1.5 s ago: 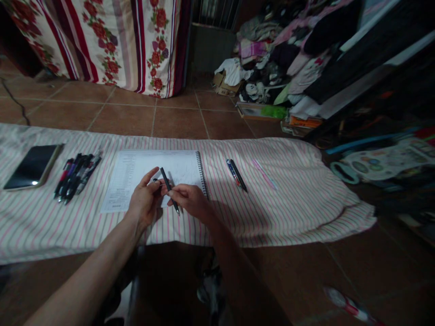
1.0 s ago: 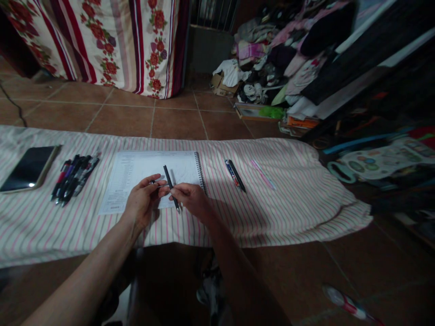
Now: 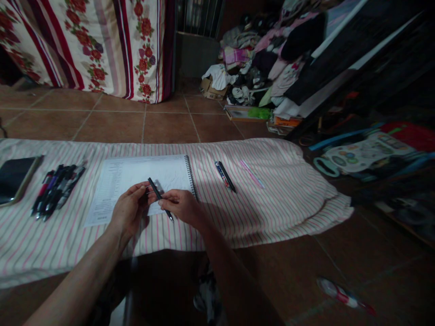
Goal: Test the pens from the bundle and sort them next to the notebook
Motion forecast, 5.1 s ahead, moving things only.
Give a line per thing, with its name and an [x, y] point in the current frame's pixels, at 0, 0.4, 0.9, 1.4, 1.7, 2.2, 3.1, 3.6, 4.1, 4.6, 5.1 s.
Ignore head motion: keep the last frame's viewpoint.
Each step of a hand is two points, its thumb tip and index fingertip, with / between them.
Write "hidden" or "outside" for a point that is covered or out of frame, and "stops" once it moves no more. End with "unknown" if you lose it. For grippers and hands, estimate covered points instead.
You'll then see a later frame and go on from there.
black pen with silver tip: [160, 199] [161, 202] [161, 202] [156, 208] [157, 209] [157, 210] [158, 209] [160, 204] [160, 198] [144, 202] [139, 204]
left hand: [146, 189]/[148, 185] [147, 186]/[147, 181] [148, 186]/[147, 183] [148, 188]/[148, 185] [148, 189]/[148, 186] [149, 190]/[148, 187] [148, 189]/[148, 186] [145, 187]/[147, 184] [144, 186]/[143, 185] [121, 187]/[126, 178] [117, 185]/[118, 174]
right hand: [160, 203]/[157, 203] [158, 205]/[158, 204] [159, 203]/[157, 208] [236, 183]/[233, 179] [233, 186]/[233, 182] [238, 181]/[233, 182] [237, 182]/[235, 179] [231, 179]/[229, 175] [164, 191]/[162, 192] [144, 209]/[142, 204] [140, 211]/[139, 208]

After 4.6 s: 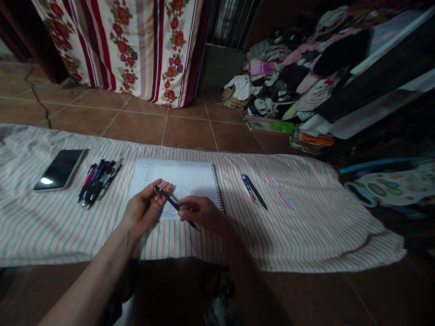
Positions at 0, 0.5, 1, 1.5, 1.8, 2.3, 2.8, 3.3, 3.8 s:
black pen with silver tip: [176, 206] [171, 208] [171, 208] [169, 208] [167, 205] [166, 203] [174, 195] [175, 199] [183, 199]
left hand: [156, 189]/[161, 181] [151, 186]/[152, 176] [154, 183]/[155, 176] [160, 183]/[164, 177] [159, 181]/[163, 183] [161, 176]/[164, 181] [170, 187]/[177, 182] [169, 188]/[172, 184] [178, 190]/[181, 187]
right hand: [178, 215]/[174, 208] [173, 216]/[170, 212] [174, 213]/[171, 218] [168, 211]/[170, 223] [167, 211]/[166, 219] [169, 207]/[167, 219] [173, 201]/[169, 208] [181, 202]/[176, 208] [188, 210]/[183, 210]

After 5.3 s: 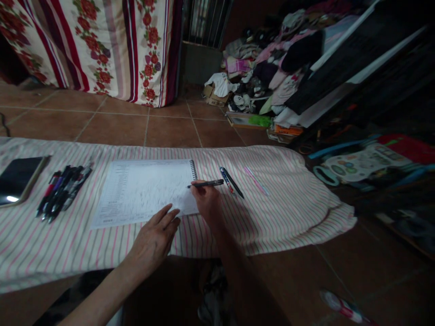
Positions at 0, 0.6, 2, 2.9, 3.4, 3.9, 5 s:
black pen with silver tip: [206, 184] [227, 176] [267, 184] [260, 180] stops
left hand: [173, 230]/[183, 222] [173, 227]/[181, 221] [173, 226]/[180, 221] [173, 227]/[181, 221] [175, 227]/[181, 221] [174, 227]/[181, 221] [77, 196]/[74, 195]
right hand: [193, 187]/[191, 184] [217, 182]/[218, 178] [273, 192]/[272, 192] [266, 186]/[263, 187] [270, 188]/[265, 186] [263, 177]/[259, 172] [149, 220]/[143, 213]

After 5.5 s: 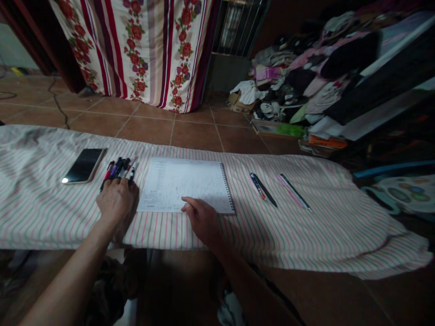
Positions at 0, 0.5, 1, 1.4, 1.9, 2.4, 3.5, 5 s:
black and white pen: [130, 176] [160, 178] [195, 194] [197, 196] [200, 199] [202, 197] [186, 185] [189, 186]
left hand: [133, 185]/[130, 186] [156, 187]/[156, 183] [187, 206]/[187, 199] [195, 203]/[193, 197] [198, 206]/[197, 202] unknown
right hand: [189, 206]/[181, 200] [199, 194]/[194, 189] [212, 183]/[205, 184] [211, 186]/[204, 187] [210, 187]/[206, 190] [213, 185]/[205, 186] [203, 189]/[197, 188] [199, 198]/[199, 194]

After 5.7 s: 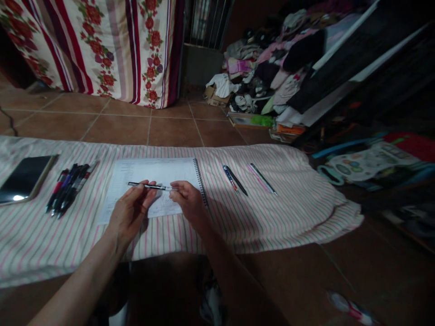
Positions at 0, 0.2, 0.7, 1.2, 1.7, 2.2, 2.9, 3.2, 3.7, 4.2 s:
black and white pen: [154, 187] [156, 186] [166, 191] [178, 197] [183, 199] [179, 198] [166, 194] stops
left hand: [145, 188]/[147, 183] [148, 188]/[150, 186] [158, 191]/[162, 190] [182, 203]/[179, 203] [182, 204]/[180, 212] [178, 203]/[176, 211] [164, 200]/[162, 194] [165, 200]/[163, 193] [164, 200]/[164, 193] [166, 200]/[167, 196]
right hand: [172, 193]/[171, 186] [175, 188]/[174, 184] [187, 186]/[185, 185] [194, 187]/[193, 188] [200, 188]/[198, 191] [196, 186]/[193, 187] [185, 183]/[179, 182] [177, 187]/[170, 187] [174, 186]/[172, 186] [177, 186]/[172, 185]

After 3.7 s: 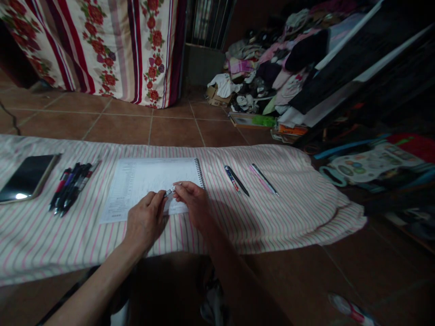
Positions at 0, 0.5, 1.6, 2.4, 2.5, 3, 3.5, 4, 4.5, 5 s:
left hand: [165, 200]/[165, 193] [167, 199]/[168, 195] [167, 200]/[169, 198] [168, 201]/[169, 199] [167, 200]/[169, 199] stops

